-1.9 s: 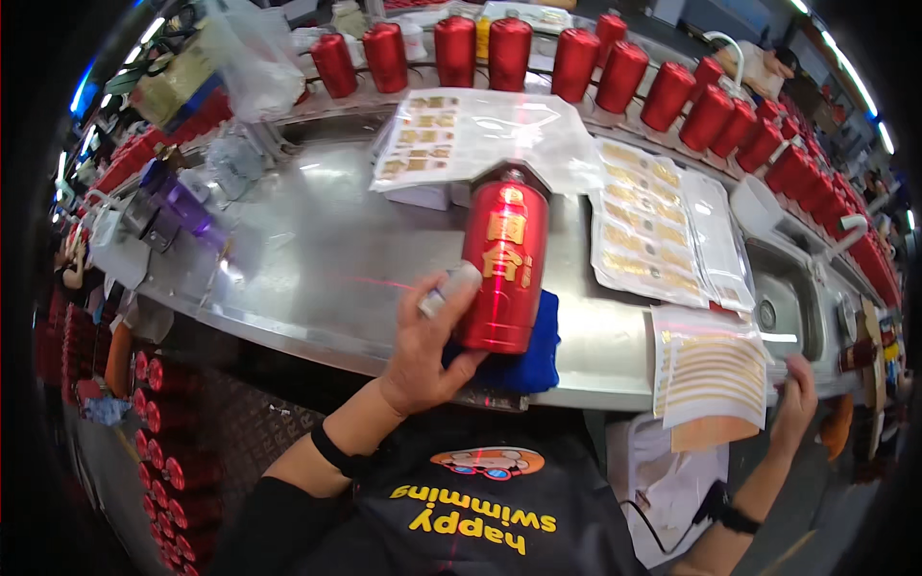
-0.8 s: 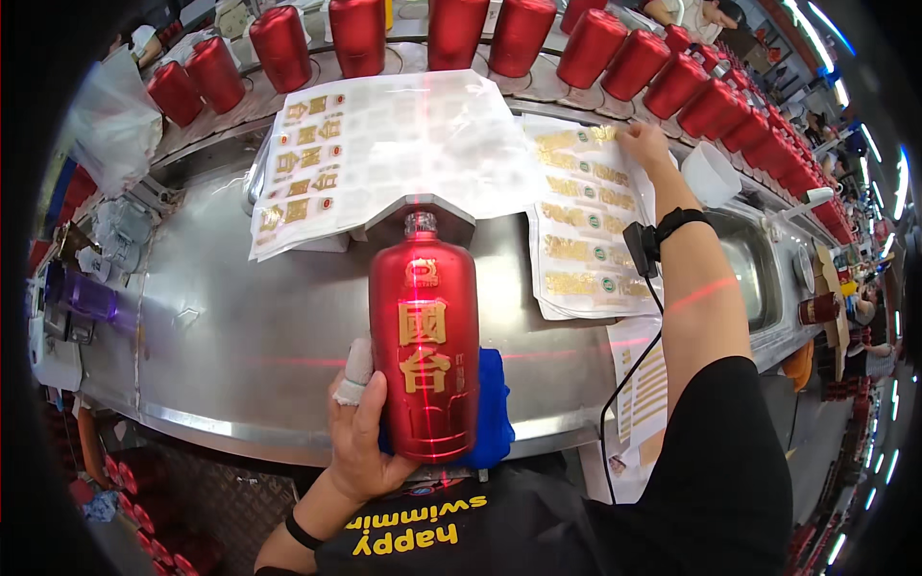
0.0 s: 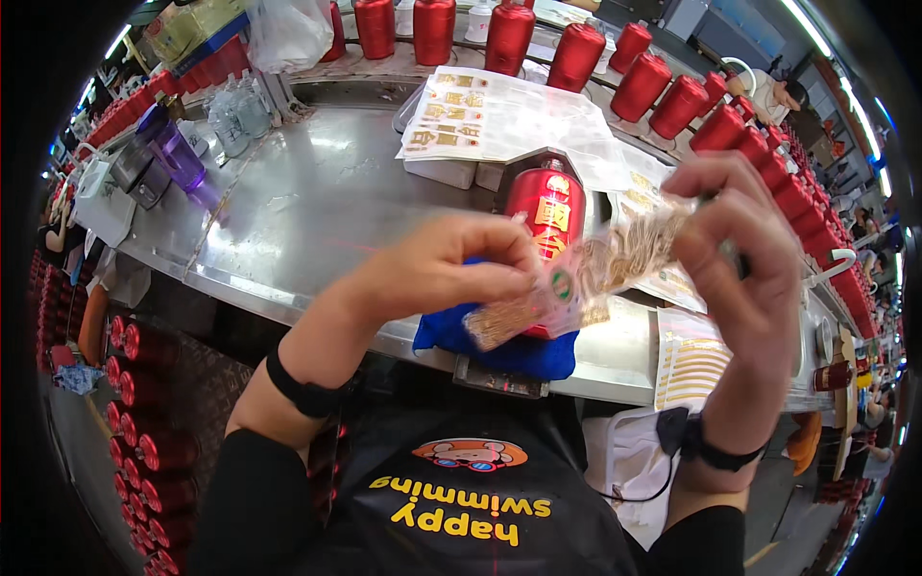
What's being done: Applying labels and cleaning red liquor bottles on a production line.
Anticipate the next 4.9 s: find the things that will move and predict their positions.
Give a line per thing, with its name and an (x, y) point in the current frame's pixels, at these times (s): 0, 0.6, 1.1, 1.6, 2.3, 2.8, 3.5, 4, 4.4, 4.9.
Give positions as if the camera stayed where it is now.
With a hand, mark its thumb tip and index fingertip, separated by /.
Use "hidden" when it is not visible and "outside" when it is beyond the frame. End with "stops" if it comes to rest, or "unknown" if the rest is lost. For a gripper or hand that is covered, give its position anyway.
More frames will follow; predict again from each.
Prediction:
red liquor bottle with gold characters: (543, 238) (543, 238) (543, 238) (543, 238) (543, 238) (543, 238) (534, 240) (524, 242) stops
gold dragon label strip with green emblem: (565, 284) (538, 290) (537, 286) (538, 286) (538, 286) (537, 289) (546, 284) (520, 279) (513, 275) (515, 272)
dark green scraper card: (735, 259) hidden hidden hidden hidden hidden (598, 326) stops
left hand: (525, 283)/(527, 279) (503, 286)/(490, 291) (503, 278)/(488, 286) (504, 278)/(488, 285) (503, 274)/(486, 284) (488, 279)/(478, 278) (509, 333)/(533, 269) (513, 344)/(497, 262) (515, 337)/(502, 270) (529, 351)/(514, 265)
right hand: (678, 241)/(693, 247) (603, 316)/(605, 322) (598, 313)/(598, 317) (599, 315)/(600, 322) (595, 314)/(596, 321) (589, 312)/(591, 304) (554, 351)/(560, 306) (558, 345)/(558, 304) stops

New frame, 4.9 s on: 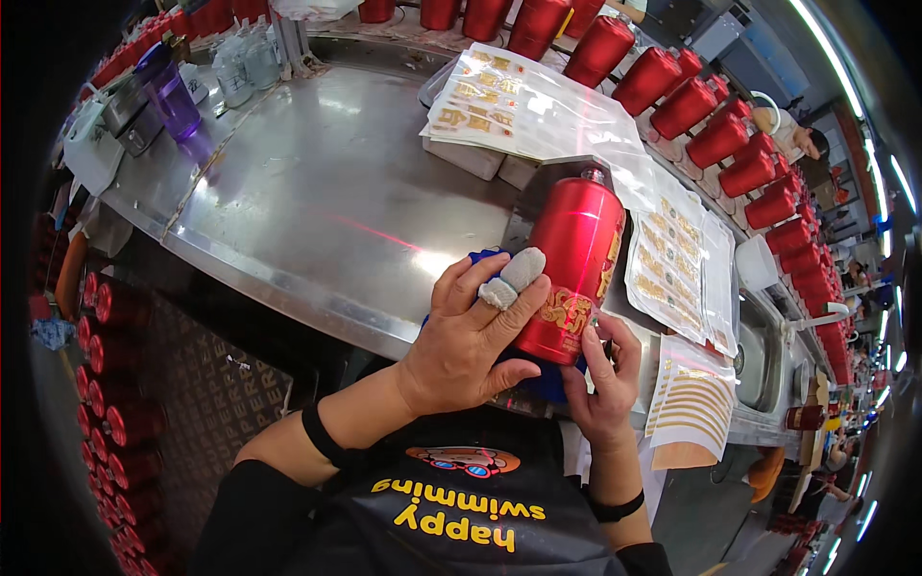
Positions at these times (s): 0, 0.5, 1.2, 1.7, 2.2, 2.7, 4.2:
left hand: (543, 376)/(540, 281) (530, 369)/(531, 287) (515, 275)/(532, 235) (506, 279)/(518, 265) (508, 292)/(513, 285) (503, 273)/(506, 281) (545, 355)/(571, 296)
right hand: (567, 366)/(580, 328) (564, 366)/(578, 328) (565, 364)/(581, 328) (563, 364)/(580, 327) (565, 364)/(582, 326) (564, 364)/(581, 327) (545, 363)/(601, 295)

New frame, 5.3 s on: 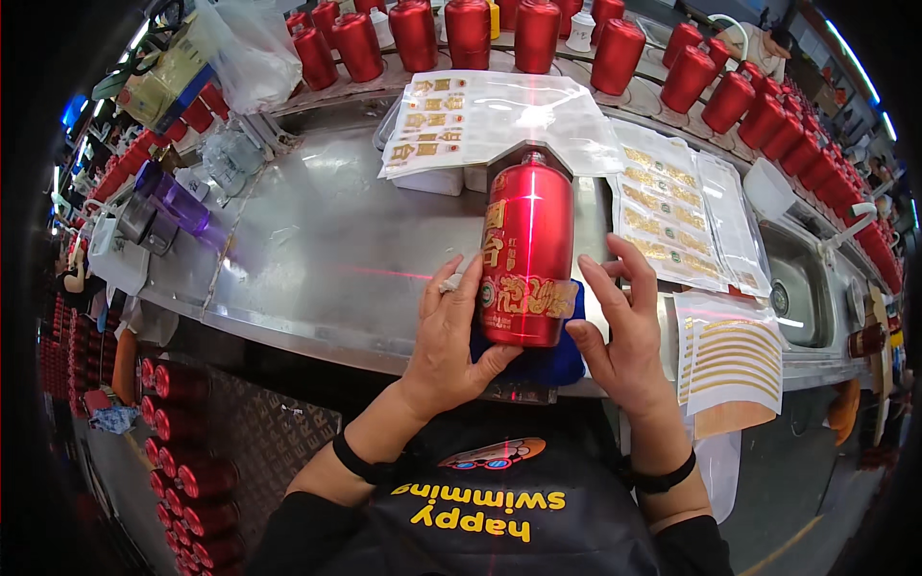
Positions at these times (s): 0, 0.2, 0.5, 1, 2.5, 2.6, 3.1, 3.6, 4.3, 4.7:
gold dragon label strip with green emblem: (524, 295) (524, 296) (528, 297) (515, 295) (517, 295) (505, 292) (522, 296) (521, 292) stops
dark green scraper card: hidden hidden hidden (572, 300) (594, 223) (545, 300) (558, 327) (554, 302) (555, 301) (544, 289)
left hand: (523, 352)/(475, 258) (518, 339)/(473, 251) (517, 298)/(477, 238) (530, 353)/(482, 255) (519, 338)/(467, 240) (519, 339)/(482, 246) (526, 342)/(480, 246) (525, 341)/(481, 250) (514, 346)/(476, 254) (522, 341)/(481, 255)
right hand: (568, 322)/(584, 270) (564, 298)/(580, 290) (569, 301)/(572, 294) (572, 277)/(575, 273) (585, 233)/(595, 215) (554, 281)/(555, 264) (531, 335)/(526, 304) (540, 325)/(542, 297) (542, 304)/(541, 279) (539, 283)/(541, 267)

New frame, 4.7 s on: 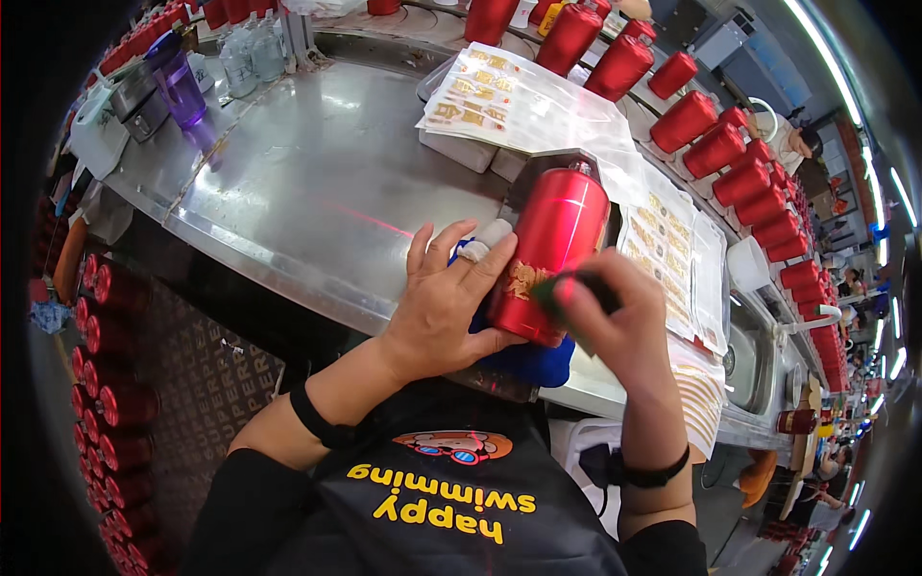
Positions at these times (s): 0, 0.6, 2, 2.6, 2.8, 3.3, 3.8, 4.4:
gold dragon label strip with green emblem: (527, 282) (540, 288) stops
dark green scraper card: (568, 294) (561, 302) (614, 329) (609, 336) (606, 338) (602, 339) (609, 312) hidden
left hand: (514, 335)/(504, 240) (520, 330)/(517, 237) (493, 276)/(500, 264) (512, 278)/(505, 266) (505, 274)/(499, 268) (502, 276)/(494, 271) (516, 279)/(496, 278) (515, 278)/(494, 279)
right hand: (564, 286)/(571, 272) (565, 303)/(575, 272) (617, 311)/(618, 307) (611, 321)/(613, 317) (609, 322)/(609, 319) (606, 323)/(606, 320) (608, 322)/(609, 293) (533, 340)/(537, 293)

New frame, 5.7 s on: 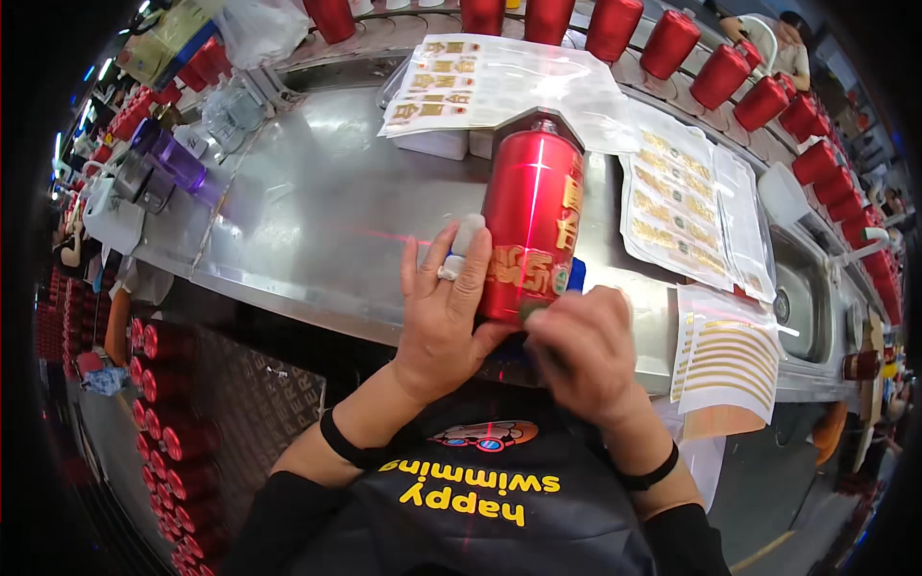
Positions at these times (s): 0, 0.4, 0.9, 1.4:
gold dragon label strip with green emblem: (527, 269) (529, 269) (532, 272) (553, 275)
dark green scraper card: (539, 312) (578, 314) (581, 312) hidden
left hand: (516, 324)/(491, 229) (497, 288)/(466, 227) (500, 331)/(449, 237) (514, 326)/(542, 279)
right hand: (549, 334)/(545, 319) (574, 301)/(583, 286) (582, 292)/(582, 289) (742, 384)/(736, 356)

